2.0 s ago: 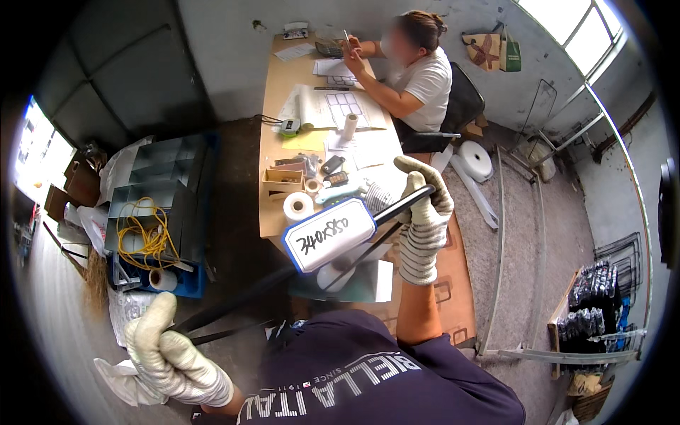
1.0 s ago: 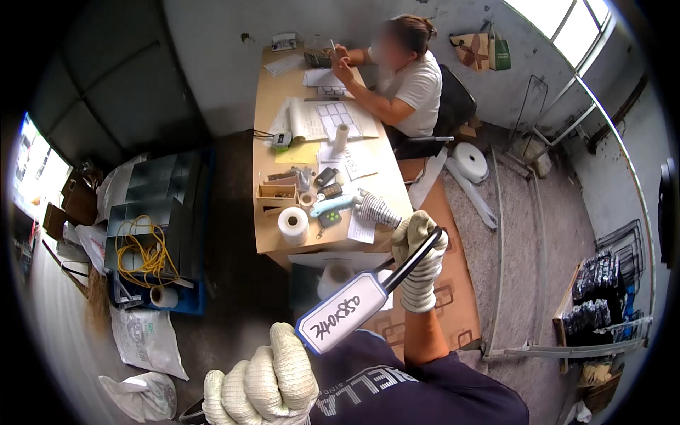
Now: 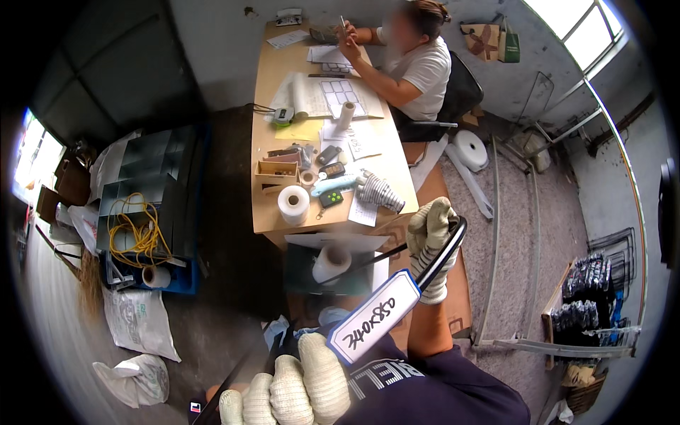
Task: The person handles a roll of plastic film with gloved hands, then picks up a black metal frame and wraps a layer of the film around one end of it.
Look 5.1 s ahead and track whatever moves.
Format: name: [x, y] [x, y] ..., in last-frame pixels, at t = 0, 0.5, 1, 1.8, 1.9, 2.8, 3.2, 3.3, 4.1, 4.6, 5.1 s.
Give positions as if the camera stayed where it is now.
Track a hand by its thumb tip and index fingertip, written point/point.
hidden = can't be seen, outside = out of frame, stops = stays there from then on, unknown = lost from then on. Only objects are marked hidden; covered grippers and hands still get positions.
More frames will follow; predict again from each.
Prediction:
black metal frame with white label: [374, 318] [361, 314] [359, 311] [370, 308] [368, 306] [373, 290] [374, 294] [385, 297] [398, 311] [403, 306] [400, 301]
left hand: [309, 342]/[304, 338] [294, 324]/[288, 326] [305, 330]/[281, 321] [322, 322]/[297, 315] [313, 310]/[302, 312] [318, 305]/[313, 300] [330, 311]/[323, 303] [341, 314]/[335, 307] [378, 350]/[364, 347] [375, 334]/[356, 337] [383, 335]/[372, 327]
right hand: [446, 202]/[420, 221] [436, 196]/[413, 213] [434, 194]/[411, 211] [439, 192]/[411, 217] [437, 191]/[410, 217] [435, 187]/[412, 207] [433, 192]/[426, 191] [441, 205]/[456, 185] [430, 266]/[430, 257] [432, 262]/[432, 254] [431, 257]/[431, 250]

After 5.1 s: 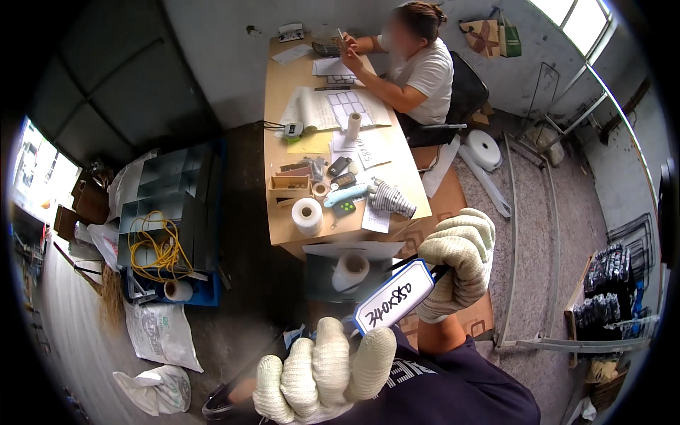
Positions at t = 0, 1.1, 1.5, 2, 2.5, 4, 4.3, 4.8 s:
black metal frame with white label: [393, 299] [367, 290] [383, 299] [368, 311] [376, 321] [342, 321] [316, 265] [318, 238]
left hand: [379, 331]/[360, 320] [357, 330]/[338, 308] [374, 336]/[350, 320] [361, 345]/[320, 331] [354, 348]/[360, 338] [331, 346]/[290, 326] [346, 333]/[247, 270] [284, 300]/[214, 245]
right hand: [424, 257]/[426, 251] [412, 251]/[411, 243] [423, 261]/[424, 251] [421, 269]/[418, 257] [428, 277]/[419, 268] [399, 277]/[393, 263] [403, 247]/[396, 239] [411, 224]/[402, 216]

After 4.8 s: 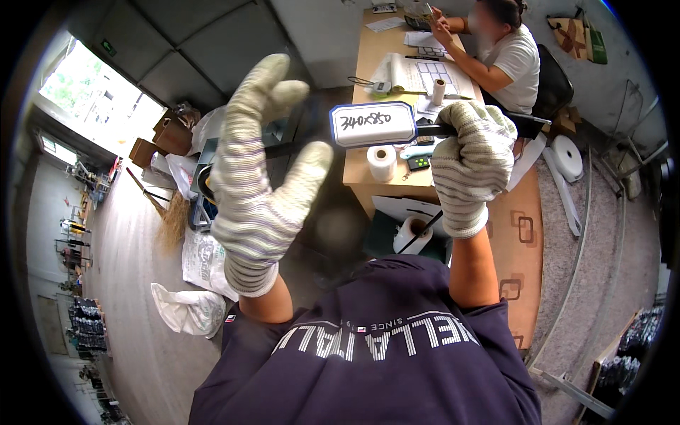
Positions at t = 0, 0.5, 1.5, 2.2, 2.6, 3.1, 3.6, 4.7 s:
black metal frame with white label: [372, 126] [332, 127] [320, 128] [323, 133] [305, 149] [293, 162] [306, 173] [330, 166]
left hand: [326, 146]/[285, 72] [338, 153]/[293, 134] [338, 134]/[277, 89] [318, 144]/[255, 93] [262, 142]/[253, 124] [256, 174]/[249, 151] [251, 158]/[242, 167] [271, 153]/[255, 174]
right hand: [457, 134]/[446, 118] [431, 128]/[424, 112] [359, 133]/[399, 120] [355, 136]/[396, 123] [423, 122]/[414, 140] [433, 129]/[417, 170] [459, 141]/[425, 185] [493, 140]/[452, 178]

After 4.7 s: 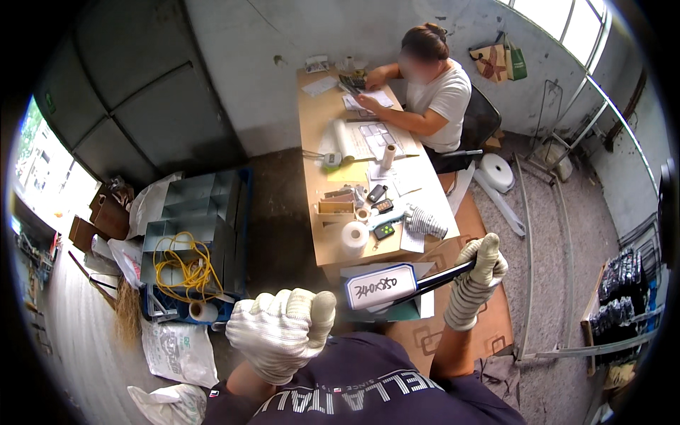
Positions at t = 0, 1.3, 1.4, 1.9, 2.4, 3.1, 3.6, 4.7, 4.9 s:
black metal frame with white label: [380, 288] [406, 294] [428, 292] [491, 353] [574, 362] [570, 165] [519, 137] [438, 112] [427, 109]
left hand: [322, 290]/[304, 311] [366, 297]/[343, 309] [399, 302]/[365, 308] [470, 407]/[437, 400] [580, 410]/[548, 415] [592, 163]/[583, 175] [527, 141]/[533, 150] [451, 115]/[449, 119] [440, 115]/[437, 116]
right hand: [499, 234]/[465, 264] [515, 242]/[482, 271] [521, 239]/[492, 269] [531, 290]/[511, 288] [577, 292]/[561, 299] [553, 147]/[540, 154] [506, 119]/[489, 111] [355, 87]/[352, 95] [349, 92]/[350, 101]

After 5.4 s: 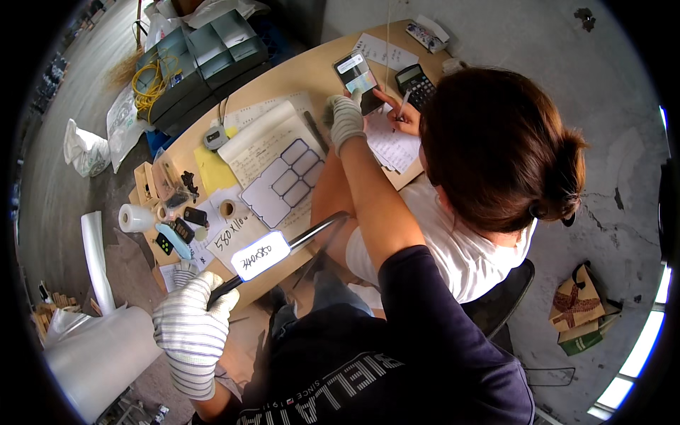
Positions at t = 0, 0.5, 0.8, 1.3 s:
black metal frame with white label: [260, 256] [247, 294] [242, 326] [233, 370]
left hand: [226, 293]/[213, 284] [222, 322]/[206, 312] [205, 371]/[193, 363] [203, 397]/[200, 391]
right hand: [342, 93]/[349, 91] [240, 282]/[241, 250] [241, 363]/[212, 316] [263, 351]/[253, 341]

